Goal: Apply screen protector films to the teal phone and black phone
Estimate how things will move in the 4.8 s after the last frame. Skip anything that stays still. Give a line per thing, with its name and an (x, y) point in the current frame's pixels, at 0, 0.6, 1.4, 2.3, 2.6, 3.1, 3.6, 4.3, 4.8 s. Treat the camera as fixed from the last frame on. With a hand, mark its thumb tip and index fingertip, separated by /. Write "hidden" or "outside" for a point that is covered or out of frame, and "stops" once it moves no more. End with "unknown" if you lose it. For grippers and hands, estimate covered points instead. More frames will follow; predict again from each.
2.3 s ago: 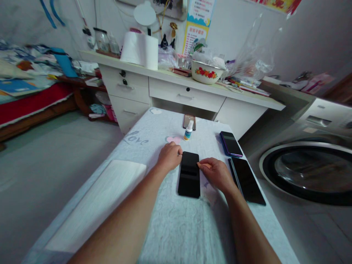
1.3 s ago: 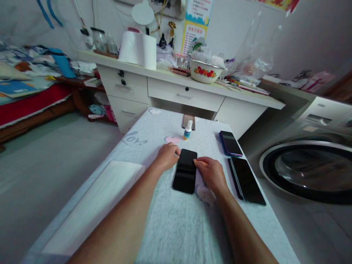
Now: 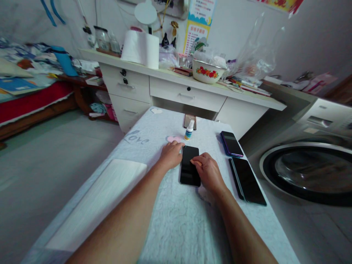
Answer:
small orange scraper: (193, 162) (186, 169) (188, 167) (185, 183) (194, 184) (185, 177) (192, 170) (193, 174) (190, 170)
right hand: (195, 161)/(190, 162) (185, 167)/(180, 169) (190, 166)/(185, 167) (187, 184)/(181, 189) (195, 185)/(189, 190) (188, 178)/(181, 179) (192, 169)/(188, 169) (194, 174)/(188, 176) (192, 170)/(186, 171)

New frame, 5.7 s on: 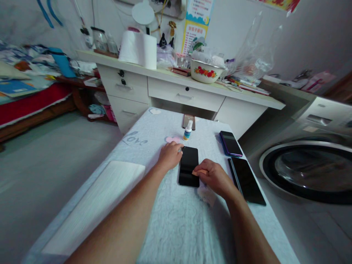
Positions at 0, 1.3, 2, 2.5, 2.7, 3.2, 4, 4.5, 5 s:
small orange scraper: (196, 173) (198, 167) (197, 177) (197, 165) (198, 161) (200, 162) (203, 160) (202, 158) (201, 158)
left hand: (181, 152)/(183, 147) (180, 153)/(182, 147) (180, 154)/(179, 156) (179, 156)/(180, 159) (178, 160)/(180, 162) (180, 166)/(180, 167) (190, 191)/(184, 169) (188, 185)/(186, 169) (187, 183)/(186, 168)
right hand: (197, 173)/(193, 174) (199, 166)/(196, 167) (198, 177)/(195, 178) (199, 164)/(196, 165) (200, 160)/(198, 161) (201, 161)/(198, 164) (205, 161)/(204, 162) (205, 159)/(204, 160) (202, 158)/(202, 159)

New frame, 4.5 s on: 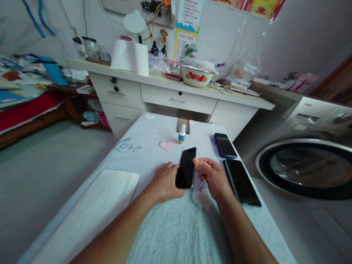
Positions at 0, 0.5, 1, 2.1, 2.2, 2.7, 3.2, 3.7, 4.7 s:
black smartphone: (186, 168) (185, 167) (186, 165) (187, 158) (187, 158) (192, 162) (193, 162) (193, 160) (191, 162)
small orange scraper: (196, 162) (194, 161) (192, 162) (185, 169) (185, 168) (194, 162) (202, 156) (184, 168) (196, 159)
left hand: (183, 191)/(181, 174) (181, 189)/(180, 172) (178, 186)/(179, 177) (177, 175)/(179, 176) (177, 175)/(179, 176) (183, 174)/(185, 176) (181, 172)/(184, 174) (178, 172)/(180, 175) (182, 170)/(181, 169)
right hand: (198, 162)/(198, 164) (195, 162)/(195, 163) (193, 164)/(193, 162) (186, 171)/(184, 169) (186, 172)/(183, 169) (196, 164)/(190, 161) (204, 158)/(200, 155) (187, 171)/(181, 165) (198, 160)/(193, 157)

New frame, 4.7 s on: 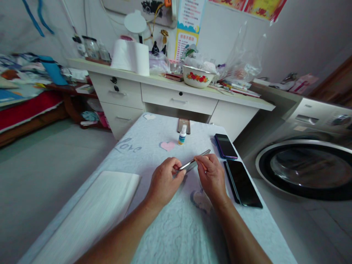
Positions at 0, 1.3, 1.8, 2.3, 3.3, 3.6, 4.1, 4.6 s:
small orange scraper: (197, 160) (199, 159) (181, 170) (189, 166) (194, 162) (188, 165) (199, 159) (196, 161)
right hand: (200, 161)/(194, 158) (202, 161)/(195, 158) (186, 173)/(176, 168) (191, 166)/(185, 164) (195, 162)/(190, 160) (189, 167)/(184, 162) (201, 160)/(197, 159) (197, 162)/(193, 161)

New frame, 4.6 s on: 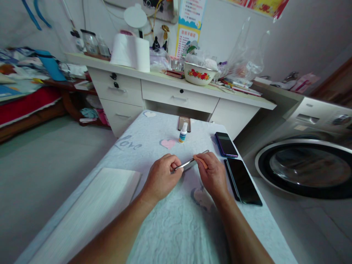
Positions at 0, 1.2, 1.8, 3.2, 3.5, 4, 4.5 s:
small orange scraper: (197, 159) (205, 154) (205, 154) (206, 154) (203, 155) (197, 158) (203, 155)
right hand: (198, 159)/(194, 158) (207, 155)/(202, 154) (206, 155)/(202, 154) (207, 154)/(203, 154) (204, 156)/(200, 155) (199, 159)/(194, 157) (204, 155)/(200, 154)

